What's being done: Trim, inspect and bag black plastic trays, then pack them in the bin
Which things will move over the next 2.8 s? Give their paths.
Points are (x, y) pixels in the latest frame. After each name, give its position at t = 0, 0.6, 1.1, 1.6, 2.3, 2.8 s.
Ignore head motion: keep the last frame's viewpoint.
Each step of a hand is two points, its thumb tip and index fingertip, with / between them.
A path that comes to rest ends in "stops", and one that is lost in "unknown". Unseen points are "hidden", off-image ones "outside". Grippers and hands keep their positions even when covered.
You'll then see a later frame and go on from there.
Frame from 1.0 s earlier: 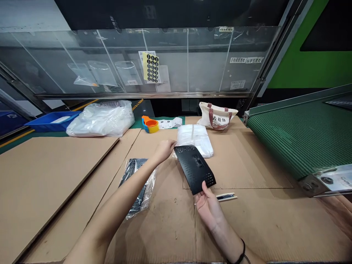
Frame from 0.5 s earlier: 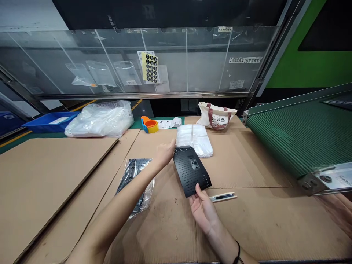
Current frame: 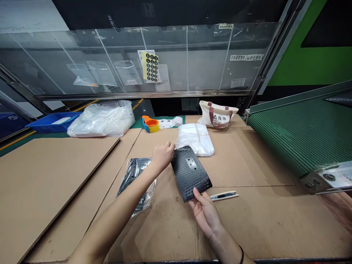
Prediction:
black perforated plastic tray: (191, 172) (195, 176) (202, 173) (194, 173) (181, 173) (187, 178)
clear plastic bag: (179, 149) (184, 150) (190, 156) (196, 163) (185, 172) (188, 179)
left hand: (171, 148)/(172, 150) (186, 159)/(194, 151) (188, 169)/(201, 158) (202, 203)/(219, 188) (193, 204)/(194, 218) (174, 184)/(182, 171)
right hand: (194, 189)/(196, 189) (199, 193)/(201, 190) (200, 198)/(200, 194) unknown

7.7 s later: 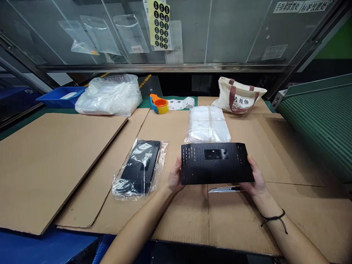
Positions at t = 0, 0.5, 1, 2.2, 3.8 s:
black perforated plastic tray: (217, 164) (216, 164) (215, 161) (214, 160) (220, 157)
left hand: (180, 156)/(197, 156) (176, 159)/(199, 158) (178, 149)/(195, 150) (187, 159)/(184, 144) (197, 173)/(181, 148)
right hand: (247, 155)/(234, 154) (245, 156)/(235, 155) (250, 155)/(232, 154) (234, 165)/(241, 151) (238, 166)/(253, 147)

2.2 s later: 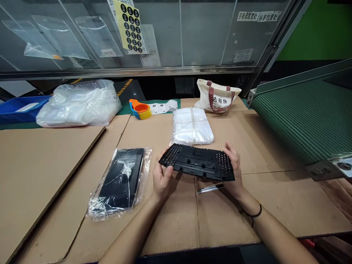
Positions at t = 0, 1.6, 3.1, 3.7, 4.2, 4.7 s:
black perforated plastic tray: (197, 162) (202, 158) (204, 159) (200, 158) (190, 160) (223, 129)
left hand: (170, 165)/(166, 149) (182, 177)/(162, 154) (184, 177)/(162, 155) unknown
right hand: (217, 164)/(221, 150) (220, 165)/(232, 145) (223, 165)/(239, 149) (223, 166)/(237, 150) (212, 165)/(208, 156) (238, 144)/(236, 142)

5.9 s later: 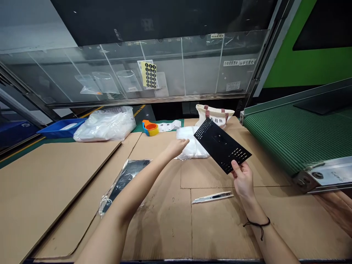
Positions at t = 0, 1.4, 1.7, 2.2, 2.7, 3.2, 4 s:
black perforated plastic tray: (222, 145) (206, 156) (217, 153) (202, 184) (196, 187) (186, 193) (176, 190)
clear plastic bag: (190, 143) (186, 143) (187, 143) (184, 157) (180, 165) (173, 171) (160, 176)
left hand: (179, 146)/(186, 146) (182, 136)/(181, 137) (178, 149)/(179, 145) (175, 164)/(181, 162) (188, 174)/(192, 164) (186, 179)/(191, 167) (184, 195)/(189, 179)
right hand: (233, 160)/(231, 155) (214, 168)/(213, 168) (229, 170)/(226, 167) (214, 200)/(214, 197) (204, 209)/(207, 205) (195, 214)/(199, 209) (187, 214)/(187, 208)

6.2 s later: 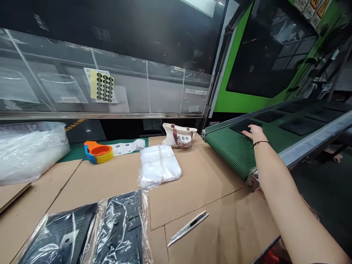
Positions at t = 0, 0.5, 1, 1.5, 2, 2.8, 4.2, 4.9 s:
black perforated plastic tray: (245, 127) (245, 125) (163, 197) outside outside outside outside outside
silver utility knife: (189, 227) (189, 227) (189, 227) (190, 232) (176, 241) outside outside (191, 230)
right hand: (246, 119)/(245, 121) (246, 120)/(245, 122) (188, 209)/(180, 200) (193, 229)/(195, 224) (181, 244)/(172, 234) (169, 263)/outside (169, 263)/(142, 263) (193, 233)/(187, 222)

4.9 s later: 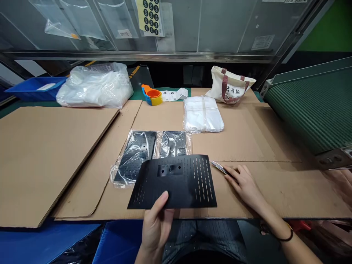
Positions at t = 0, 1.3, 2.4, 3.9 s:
black perforated plastic tray: (173, 182) (212, 177) (201, 181) (207, 178)
left hand: (165, 191)/(160, 175) (164, 177)/(189, 174) (160, 183)/(161, 163) (167, 175)/(163, 152)
right hand: (226, 174)/(221, 165) (250, 168)/(232, 166) (235, 185)/(231, 171) (227, 194)/(220, 183)

